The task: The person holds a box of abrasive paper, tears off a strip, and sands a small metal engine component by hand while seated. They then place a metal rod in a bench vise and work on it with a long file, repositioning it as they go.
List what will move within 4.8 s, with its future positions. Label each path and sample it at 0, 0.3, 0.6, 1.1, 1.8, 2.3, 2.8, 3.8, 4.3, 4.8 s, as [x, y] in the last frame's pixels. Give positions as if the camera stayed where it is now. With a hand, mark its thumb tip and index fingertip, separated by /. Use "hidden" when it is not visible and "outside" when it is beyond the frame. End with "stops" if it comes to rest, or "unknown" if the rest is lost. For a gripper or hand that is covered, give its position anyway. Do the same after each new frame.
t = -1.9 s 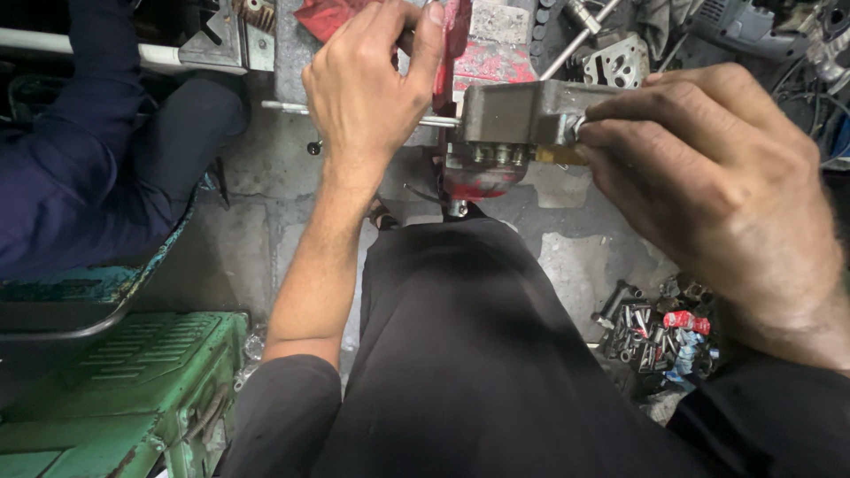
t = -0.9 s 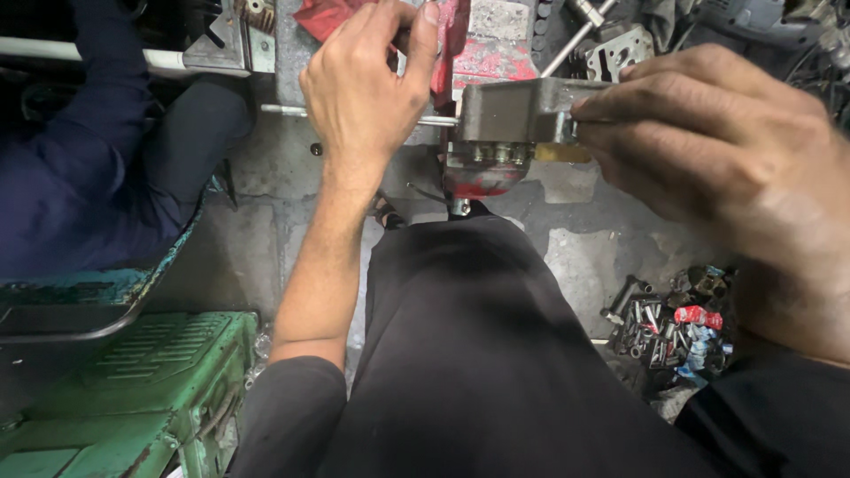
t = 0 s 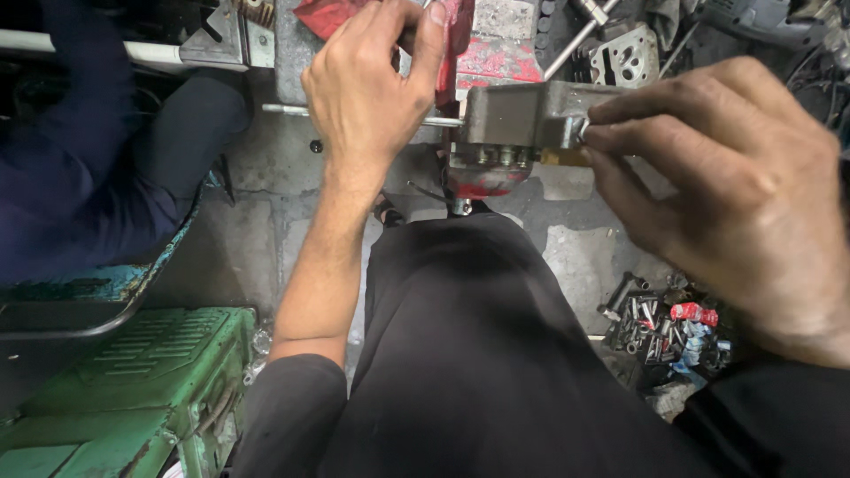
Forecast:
small silver threaded insert: [582, 131] [576, 128] [561, 128] [551, 123] [553, 124] [550, 124] [555, 125] stops
left hand: [437, 9]/[416, 25] [436, 9]/[417, 27] [440, 5]/[422, 24] [446, 6]/[426, 22] [443, 5]/[425, 21] [444, 4]/[424, 21] [445, 5]/[425, 21] [447, 4]/[426, 22] [442, 6]/[423, 25] [455, 9]/[434, 20]
right hand: [600, 145]/[609, 138] [598, 151]/[610, 135] [626, 154]/[614, 106] [615, 171]/[614, 112] [620, 166]/[618, 117] [617, 166]/[612, 115] [620, 179]/[613, 115] [613, 167]/[618, 115] [603, 168]/[610, 108] [801, 66]/[831, 17]

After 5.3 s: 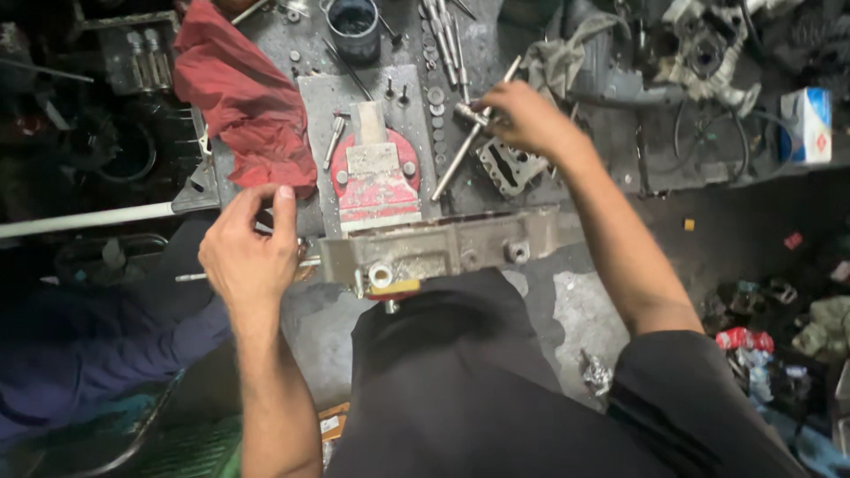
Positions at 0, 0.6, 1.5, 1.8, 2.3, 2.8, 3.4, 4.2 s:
steel T-handle wrench: [481, 119] [475, 113] [363, 322] [367, 328] [380, 324] [377, 338] [360, 359] [352, 350]
left hand: [286, 189]/[278, 191] [286, 182]/[278, 185] [349, 320]/[327, 273] [354, 318]/[334, 282] [365, 319]/[342, 280] [367, 367]/[338, 296] [301, 358]/[342, 289] [307, 291]/[381, 266]
right hand: [487, 130]/[474, 112] [492, 120]/[470, 108] [381, 340]/[337, 309] [396, 330]/[352, 296] [400, 334]/[350, 303] [423, 315]/[369, 302] [387, 340]/[352, 321] [366, 337]/[357, 314]

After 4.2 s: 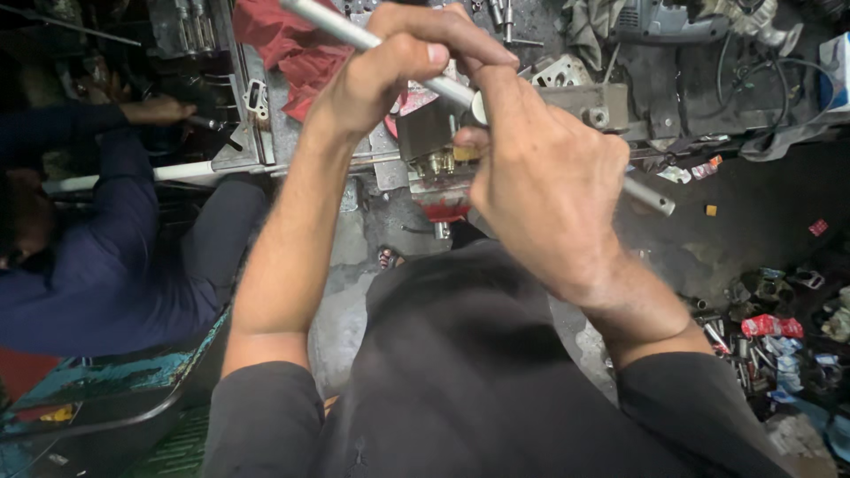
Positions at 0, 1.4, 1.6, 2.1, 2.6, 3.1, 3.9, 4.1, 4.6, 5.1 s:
steel T-handle wrench: [481, 108] [498, 109] [495, 100] [500, 93] [495, 77] [493, 65] [489, 79] [488, 60] [491, 67] [501, 75]
left hand: [433, 63]/[492, 64] [359, 39]/outside [353, 32]/[357, 4] [367, 19]/outside outside outside outside outside outside [467, 74]/outside

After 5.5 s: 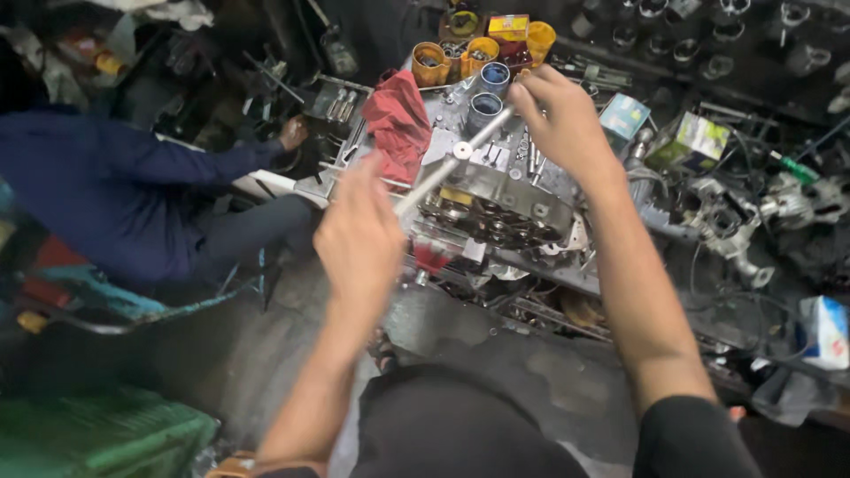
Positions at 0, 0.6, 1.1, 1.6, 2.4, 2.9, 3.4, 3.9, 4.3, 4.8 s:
steel T-handle wrench: [462, 151] [463, 148] [448, 142] [450, 145] [468, 147] [457, 148] [445, 150] [447, 154] [447, 147] [455, 145]
left hand: [380, 182]/[379, 156] [491, 62]/[499, 58] [329, 105]/[317, 90] [414, 109]/[438, 80] [507, 88]/[511, 77] [371, 169]/[381, 157] [459, 102]/[470, 88] [366, 97]/[371, 91] [471, 106]/[481, 87] [361, 120]/[352, 100]
right hand: [512, 91]/[511, 95] [469, 192]/[479, 202] [541, 131]/[555, 159] [494, 138]/[498, 159] [399, 199]/[413, 225] [509, 130]/[517, 128] [420, 179]/[435, 200] [529, 164]/[537, 180] [392, 177]/[404, 191] [526, 144]/[535, 150]

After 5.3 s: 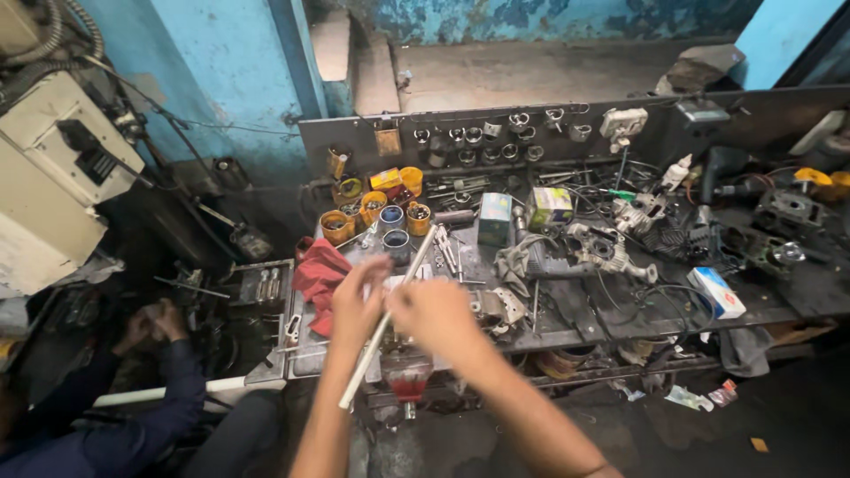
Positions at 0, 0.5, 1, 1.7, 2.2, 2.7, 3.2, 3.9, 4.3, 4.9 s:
steel T-handle wrench: [401, 289] [398, 294] [398, 288] [400, 297] [395, 304] [390, 305] [384, 309] [396, 302] [404, 296] [402, 289]
left hand: [382, 276]/[384, 257] [316, 273]/[328, 268] [374, 295]/[373, 264] [423, 230]/[428, 235] [405, 406]/[381, 364] [348, 359]/[370, 328] [330, 288]/[330, 270] [393, 402]/[390, 368] [420, 388]/[393, 351] [405, 340]/[396, 349]
right hand: [388, 293]/[402, 304] [475, 277]/[482, 289] [398, 281]/[415, 291] [375, 385]/[395, 395] [400, 241]/[400, 223] [419, 236]/[426, 244] [473, 300]/[492, 326] [404, 341]/[416, 340] [358, 221]/[370, 215] [362, 258]/[348, 242]

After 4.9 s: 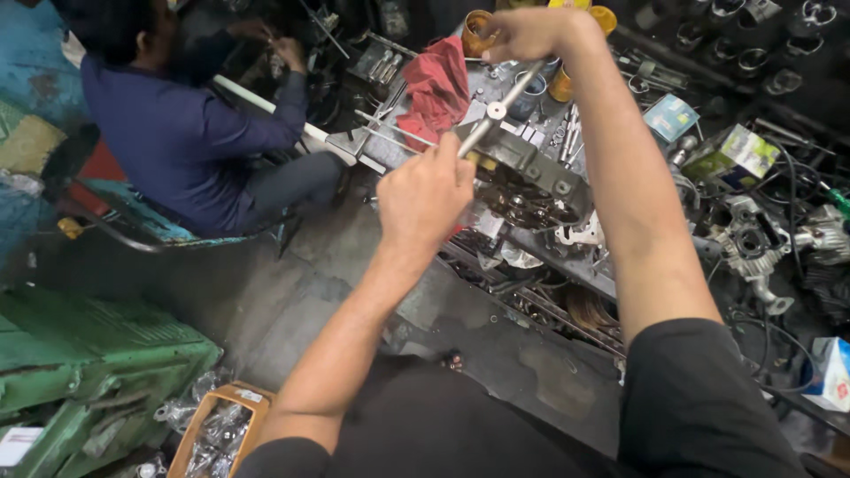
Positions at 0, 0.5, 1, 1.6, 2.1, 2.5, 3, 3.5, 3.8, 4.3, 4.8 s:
steel T-handle wrench: [495, 112] [488, 120] [477, 90] [490, 142] [479, 90] [488, 114] [491, 138] [489, 118] [483, 108] [471, 102] [487, 114]
left hand: [462, 153]/[449, 156] [576, 12]/[582, 15] [454, 87]/[474, 83] [580, 16]/[604, 9] [446, 130]/[464, 110] [428, 47]/[423, 5] [620, 38]/[635, 24] [432, 124]/[450, 79] [473, 1]/outside [532, 64]/[553, 57] [411, 52]/[411, 15]
right hand: [479, 57]/[477, 33] [408, 193]/[425, 136] [589, 82]/[620, 63] [376, 178]/[390, 130] [603, 18]/[627, 12] [541, 126]/[529, 67] [352, 172]/[370, 92] [514, 56]/[514, 43] [504, 177]/[511, 126] [466, 121]/[478, 102] [541, 75]/[526, 56]

